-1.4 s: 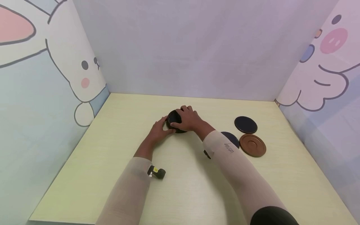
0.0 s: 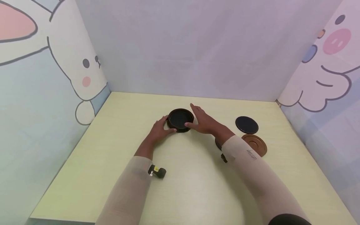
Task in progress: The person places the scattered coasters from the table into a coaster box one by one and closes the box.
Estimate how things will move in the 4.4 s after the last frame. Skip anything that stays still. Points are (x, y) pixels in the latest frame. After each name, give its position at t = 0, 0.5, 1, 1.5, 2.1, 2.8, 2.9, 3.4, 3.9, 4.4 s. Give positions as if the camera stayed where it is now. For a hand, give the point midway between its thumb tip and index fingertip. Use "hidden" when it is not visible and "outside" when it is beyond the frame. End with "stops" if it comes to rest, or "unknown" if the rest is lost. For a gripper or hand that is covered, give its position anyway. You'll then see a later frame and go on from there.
black round coaster: (219, 143) (219, 143) (219, 143) (231, 141) (229, 141) (220, 135) (218, 133) (206, 119) (186, 115) (181, 114)
right hand: (188, 114) (205, 124) (215, 137) (223, 144) (222, 145) (216, 137) (214, 134) (203, 119) (185, 112) (180, 113)

